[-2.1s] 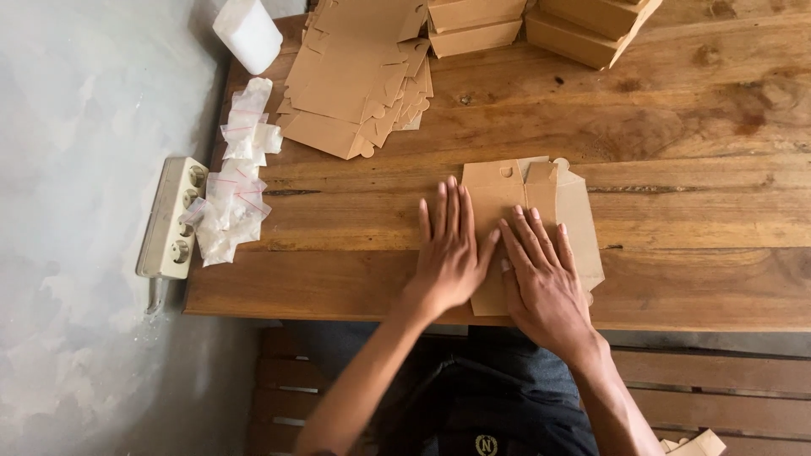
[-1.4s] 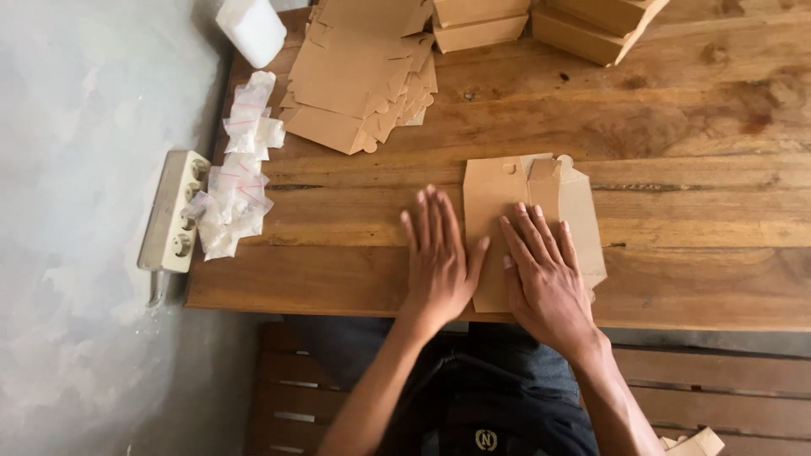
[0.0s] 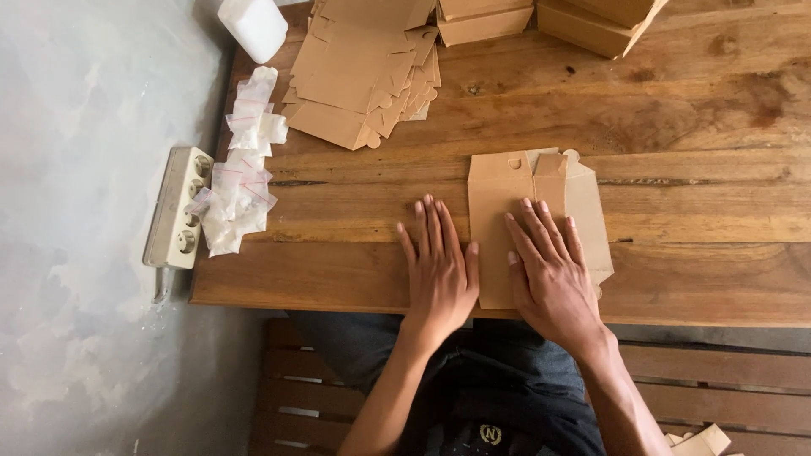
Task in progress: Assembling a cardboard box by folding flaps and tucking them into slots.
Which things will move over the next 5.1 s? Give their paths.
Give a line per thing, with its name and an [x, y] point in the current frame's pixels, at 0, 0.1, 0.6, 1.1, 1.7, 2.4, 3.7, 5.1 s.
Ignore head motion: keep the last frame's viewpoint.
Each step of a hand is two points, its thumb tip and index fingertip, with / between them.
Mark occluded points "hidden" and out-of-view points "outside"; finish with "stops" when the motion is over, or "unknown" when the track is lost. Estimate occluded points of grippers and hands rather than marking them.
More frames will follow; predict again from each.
left hand: [474, 244]/[443, 204] [478, 257]/[445, 215] [480, 224]/[446, 184] [476, 199]/[447, 163] [477, 249]/[447, 208] [471, 189]/[441, 155] [474, 173]/[446, 139] [473, 186]/[444, 150]

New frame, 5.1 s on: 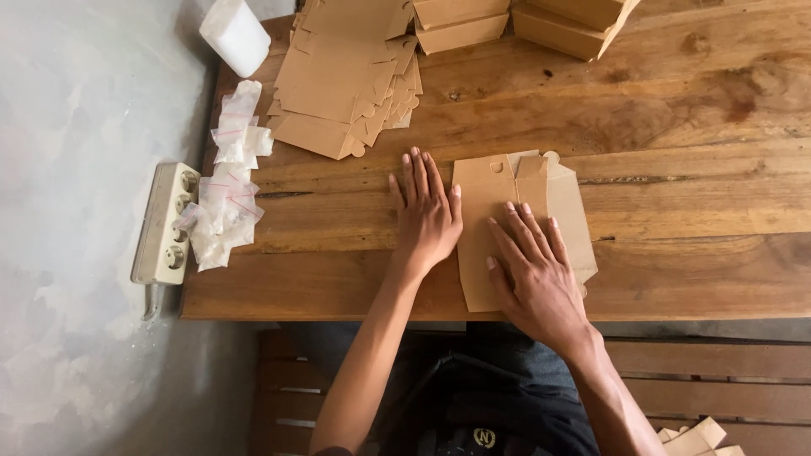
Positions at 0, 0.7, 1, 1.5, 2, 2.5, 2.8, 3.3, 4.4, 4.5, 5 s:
brown die-cut cardboard box: [522, 232] [519, 231] [520, 231] [519, 229] [516, 230] [485, 234] [478, 232] [470, 211] [450, 205] [447, 197] [447, 186]
left hand: [456, 191]/[427, 156] [505, 260]/[449, 207] [557, 240]/[515, 170] [562, 238]/[519, 156] [511, 232]/[452, 136] [452, 233]/[395, 151] [521, 301]/[507, 213] [510, 293]/[492, 187] [491, 278]/[476, 205] [487, 271]/[474, 195] [484, 260]/[478, 194]
right hand: [489, 263]/[488, 222] [576, 243]/[590, 202] [600, 243]/[613, 202] [597, 244]/[609, 204] [602, 245]/[608, 205] [599, 245]/[609, 203] [565, 246]/[560, 206] [589, 246]/[573, 211] [571, 187]/[570, 183] [567, 182]/[554, 185] [563, 180]/[549, 183]

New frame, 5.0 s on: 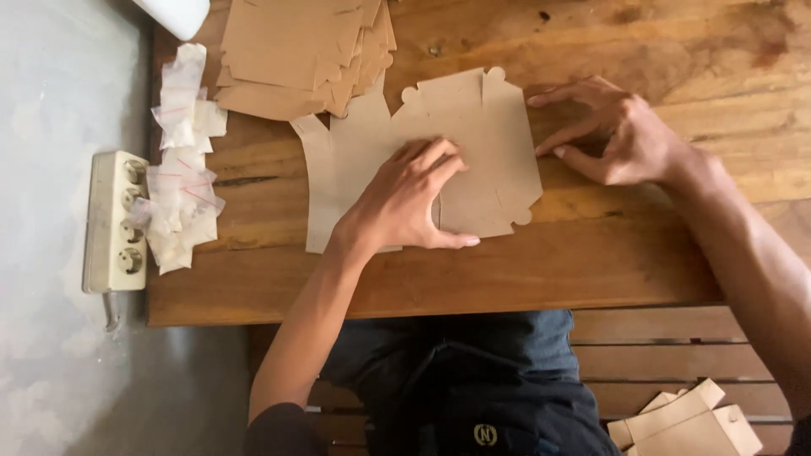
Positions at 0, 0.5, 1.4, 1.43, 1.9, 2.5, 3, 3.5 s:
left hand: [474, 246]/[464, 169] [465, 173]/[466, 165] [476, 171]/[476, 182] [476, 170]/[476, 182] [475, 170]/[479, 175] [476, 171]/[479, 174] [482, 174]/[487, 169] [487, 177]/[486, 178]
right hand: [563, 147]/[546, 152] [561, 180]/[535, 137] [511, 175]/[525, 172] [513, 174]/[526, 172] [512, 171]/[531, 171] [505, 175]/[517, 166] [499, 179]/[506, 173] [501, 185]/[514, 181]

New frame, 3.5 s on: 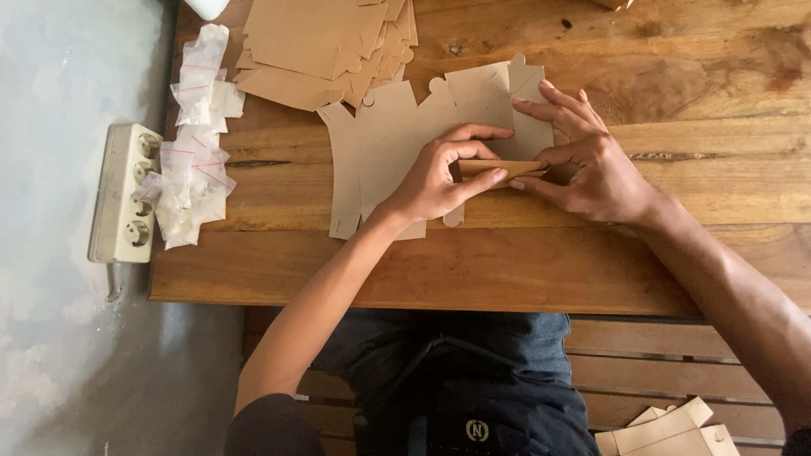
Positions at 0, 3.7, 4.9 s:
left hand: [504, 175]/[502, 177] [501, 172]/[501, 170] [474, 186]/[479, 180]
right hand: [516, 185]/[529, 182] [661, 135]/[652, 98] [519, 166]/[520, 162]

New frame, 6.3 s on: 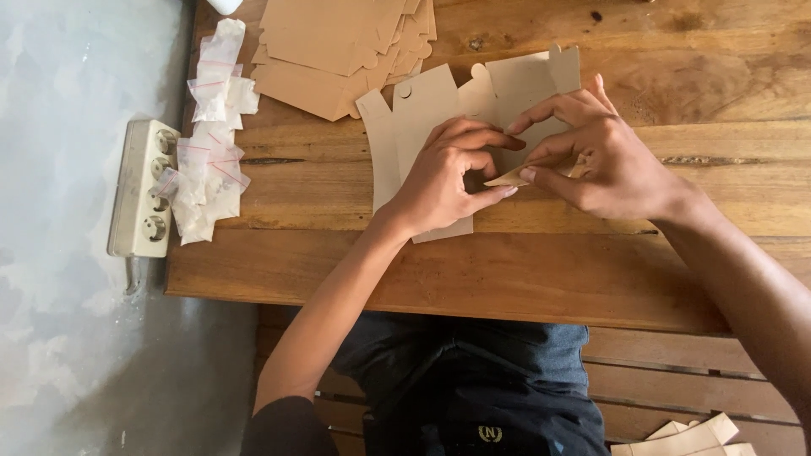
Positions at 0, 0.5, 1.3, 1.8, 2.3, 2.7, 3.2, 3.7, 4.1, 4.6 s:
brown die-cut cardboard box: [471, 139] [471, 140] [471, 135] [471, 134] [470, 132] [487, 125] [512, 92] [522, 72] [565, 125] [579, 129]
left hand: [519, 190]/[483, 194] [523, 190]/[483, 191] [513, 187]/[497, 186] [515, 189]/[496, 190] [511, 190]/[505, 183] [515, 191]/[510, 188] [491, 177]/[483, 178] [436, 116]/[417, 59] [423, 87]/[467, 67] [493, 162]/[495, 135]
right hand: [532, 172]/[520, 177] [524, 183]/[513, 181] [524, 172]/[514, 177] [514, 181]/[519, 178] [514, 184]/[517, 174] [631, 50]/[607, 34] [647, 31]/[642, 7] [644, 109]/[631, 95] [507, 212]/[507, 206] [518, 156]/[515, 149]

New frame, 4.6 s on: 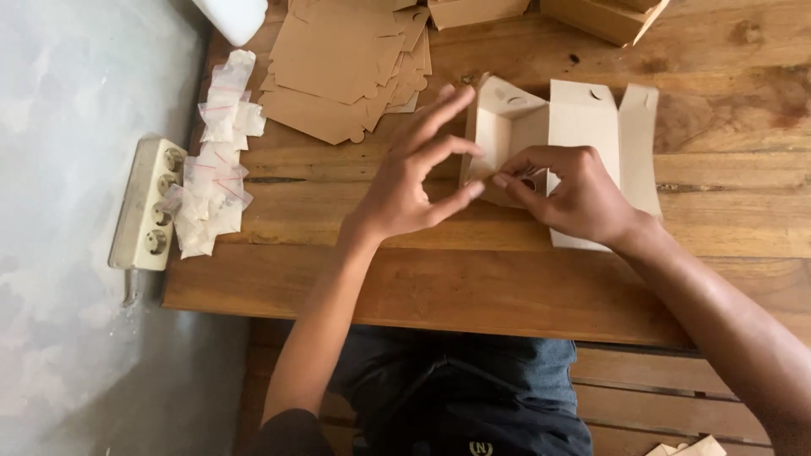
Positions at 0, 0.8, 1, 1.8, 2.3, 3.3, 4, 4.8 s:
brown die-cut cardboard box: [558, 158] [560, 142] [562, 144] [566, 132] [565, 129] [553, 108] [546, 111] [542, 118]
left hand: [481, 186]/[482, 161] [466, 178]/[462, 177] [471, 178]/[463, 177] [492, 181]/[469, 178] [484, 187]/[470, 181] [483, 167]/[460, 177] [487, 158]/[483, 160] [491, 162]/[491, 169]
right hand: [503, 181]/[501, 175] [523, 158]/[518, 162] [523, 157]/[518, 164] [504, 165]/[505, 171] [501, 169]/[504, 170] [550, 155]/[533, 136] [536, 161]/[536, 157] [517, 175]/[518, 168]

